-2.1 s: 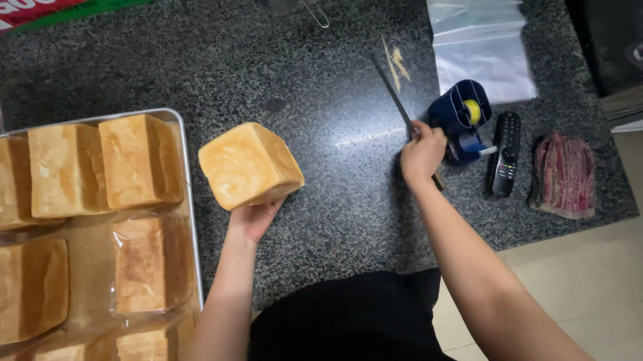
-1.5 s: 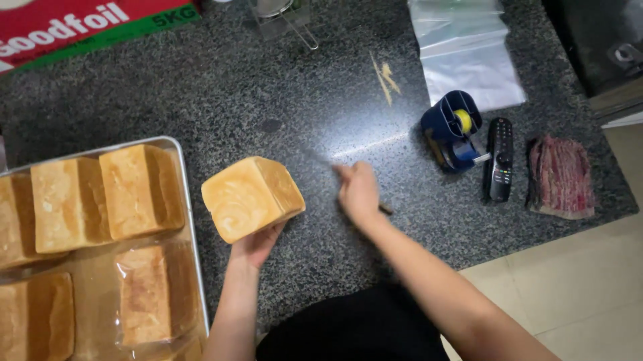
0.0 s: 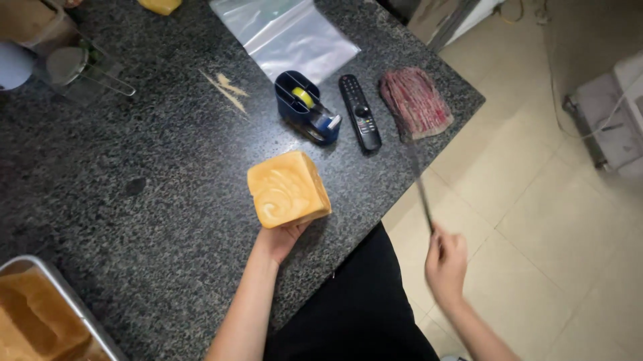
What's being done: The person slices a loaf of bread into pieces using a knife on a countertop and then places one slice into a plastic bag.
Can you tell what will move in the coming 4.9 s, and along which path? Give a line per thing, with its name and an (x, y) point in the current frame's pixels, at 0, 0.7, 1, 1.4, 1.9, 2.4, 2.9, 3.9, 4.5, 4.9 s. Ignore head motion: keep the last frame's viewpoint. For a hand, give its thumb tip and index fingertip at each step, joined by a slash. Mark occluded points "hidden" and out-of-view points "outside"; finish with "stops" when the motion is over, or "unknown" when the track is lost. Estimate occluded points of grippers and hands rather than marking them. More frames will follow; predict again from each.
golden bread loaf: (288, 191) (268, 193) (274, 191) (271, 187) (268, 184) stops
long bread knife: (423, 199) (311, 158) stops
clear plastic bag: (288, 33) (288, 33) (288, 33) (288, 33) (288, 33) (288, 33) (288, 33) (289, 18) outside (228, 86)
left hand: (280, 201)/(296, 193) (239, 200)/(265, 189) (244, 196)/(263, 183) (240, 191)/(264, 182) (230, 175)/(262, 164) (99, 55)/(155, 20) (194, 90)/(176, 43) (243, 185)/(215, 142) (241, 182)/(214, 140) (227, 158)/(206, 135)
right hand: (434, 237)/(433, 224) (312, 177)/(315, 161) (295, 158)/(268, 167) (293, 152)/(267, 164) (290, 144)/(262, 159) (112, 130)/(45, 78) outside (310, 67)/(309, 65) outside (255, 5)/(252, 8)

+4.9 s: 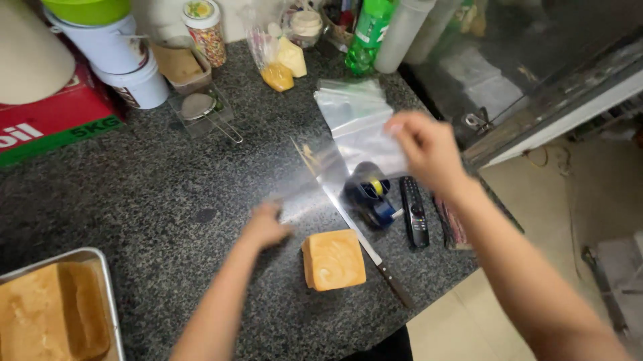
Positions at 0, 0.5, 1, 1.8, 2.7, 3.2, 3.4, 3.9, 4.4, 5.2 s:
clear plastic bag: (337, 170) (270, 234) (218, 272) (235, 286) (321, 248) (297, 255) (217, 212) (210, 267) (130, 271) (165, 242)
left hand: (291, 222)/(279, 197) (278, 246)/(267, 209) (260, 255)/(265, 240) (279, 314)/(280, 309) (304, 240)/(312, 228) (262, 272)/(283, 258) (182, 252)/(189, 234) (184, 287)/(195, 261) (130, 336)/(117, 298) (222, 250)/(233, 235)
right hand: (395, 129)/(390, 129) (290, 218)/(281, 210) (327, 220)/(320, 216) (379, 262)/(381, 262) (388, 208)/(369, 211) (347, 206)/(327, 203) (295, 232)/(280, 227) (278, 261)/(258, 260) (232, 228)/(202, 228) (320, 198)/(279, 231)

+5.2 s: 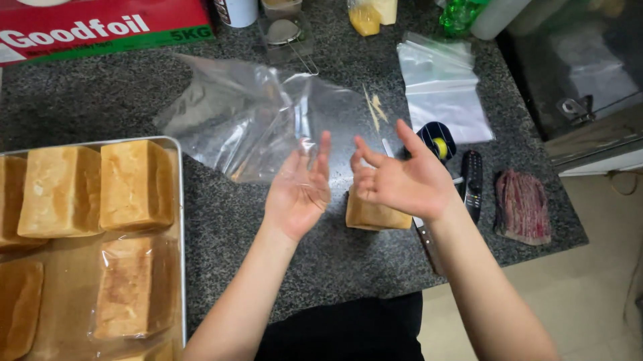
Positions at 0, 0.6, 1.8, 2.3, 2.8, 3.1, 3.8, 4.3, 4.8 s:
clear plastic bag: (256, 120) (303, 102) (371, 161) (352, 187) (341, 183) (355, 182) (398, 186) (373, 188) (380, 191)
left hand: (294, 149)/(308, 137) (291, 153)/(305, 146) (344, 203)/(351, 201) (346, 186)/(358, 179) (341, 189)/(347, 184) (333, 169)/(317, 109) (509, 107)/(545, 71) (353, 181)/(357, 172) (351, 188)/(347, 173)
right hand: (400, 120)/(356, 137) (393, 118)/(377, 119) (425, 221)/(413, 211) (414, 197)/(395, 199) (412, 193)/(402, 186) (409, 194)/(398, 189) (404, 194)/(400, 188) (410, 191)/(394, 187) (399, 187)/(394, 179)

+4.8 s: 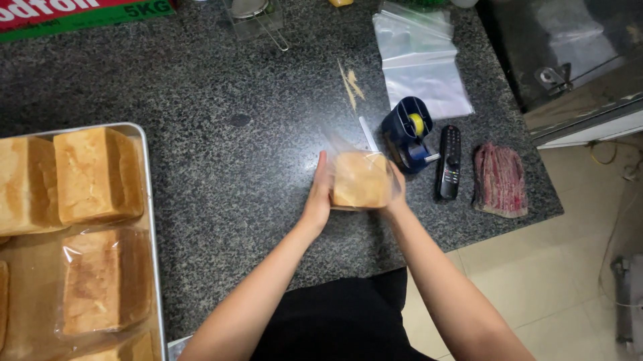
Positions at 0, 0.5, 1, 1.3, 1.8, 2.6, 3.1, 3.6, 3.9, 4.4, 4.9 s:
golden bread loaf: (360, 180) (358, 182) (361, 186) (364, 193) (352, 182) (352, 182) (352, 182) (354, 180) (355, 183) stops
clear plastic bag: (360, 170) (360, 180) (366, 183) (369, 190) (359, 171) (377, 155) (370, 158) (367, 163) (364, 175) (360, 181) (355, 182)
left hand: (327, 168)/(325, 153) (326, 177)/(326, 161) (347, 164)/(406, 143) (394, 173)/(393, 173) (372, 102)/(388, 74) (331, 180)/(327, 172) (273, 161)/(295, 136) (319, 172)/(319, 151) (328, 177)/(320, 156) (307, 162)/(312, 151) (321, 170)/(317, 156)
right hand: (380, 165)/(374, 157) (372, 168)/(368, 163) (402, 177)/(375, 161) (407, 175)/(379, 157) (402, 190)/(416, 166) (423, 168)/(412, 163) (441, 170)/(401, 143) (384, 174)/(370, 161) (372, 191)/(363, 183) (393, 163)/(380, 148) (364, 177)/(363, 159)

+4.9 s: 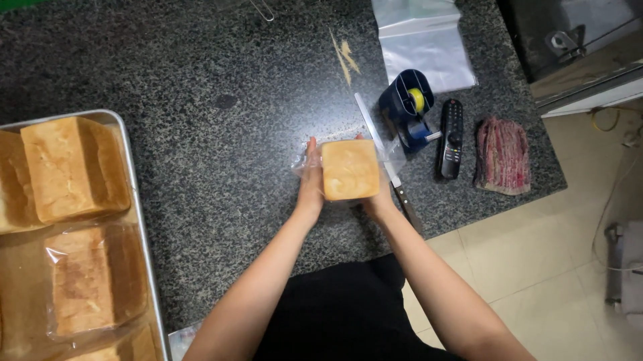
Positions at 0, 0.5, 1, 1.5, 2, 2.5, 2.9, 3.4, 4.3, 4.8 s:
golden bread loaf: (350, 170) (349, 170) (350, 169) (354, 170) (353, 165) (337, 158) (323, 147) (323, 138) (319, 173) (319, 173)
clear plastic bag: (352, 166) (351, 167) (353, 169) (355, 169) (355, 166) (336, 156) (324, 155) (325, 152) (325, 157) (319, 160)
left hand: (315, 156)/(312, 140) (316, 158)/(313, 142) (283, 157)/(286, 140) (321, 157)/(317, 137) (326, 166)/(313, 144) (304, 155)/(330, 153) (311, 202)/(291, 168) (315, 180)/(304, 161) (303, 156)/(287, 133) (362, 187)/(358, 190)
right hand: (361, 162)/(360, 142) (360, 168)/(354, 160) (418, 155)/(394, 141) (387, 157)/(363, 144) (370, 170)/(361, 160) (371, 137)/(339, 149) (369, 185)/(361, 165) (354, 172)/(357, 171) (383, 140)/(393, 118) (300, 133)/(289, 109)

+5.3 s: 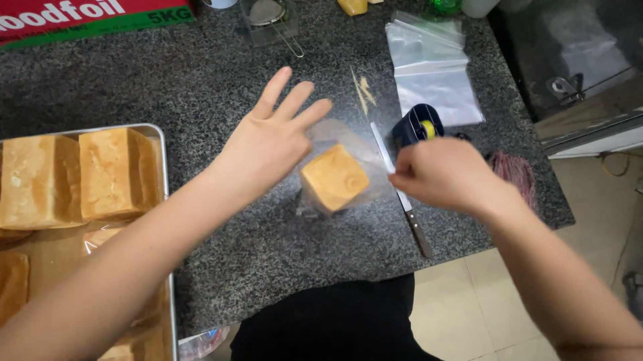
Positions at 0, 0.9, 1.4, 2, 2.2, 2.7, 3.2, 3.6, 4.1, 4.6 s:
clear plastic bag: (340, 168) (337, 169) (332, 160) (335, 166) (337, 171) (334, 165) (333, 164) (332, 164) (334, 164) (332, 155)
left hand: (286, 145)/(293, 143) (308, 180)/(303, 174) (310, 198)/(277, 133) (324, 188)/(303, 164) (322, 189)/(304, 167) (323, 199)/(304, 169) (319, 197)/(303, 169) (320, 198)/(302, 170) (321, 200)/(295, 173) (358, 195)/(370, 186)
right hand: (392, 181)/(405, 178) (367, 187)/(369, 148) (376, 197)/(400, 148) (364, 175)/(355, 160) (369, 175)/(362, 160) (364, 190)/(360, 165) (352, 177)/(355, 158) (355, 176)/(356, 159) (354, 176)/(357, 158) (349, 182)/(356, 153)

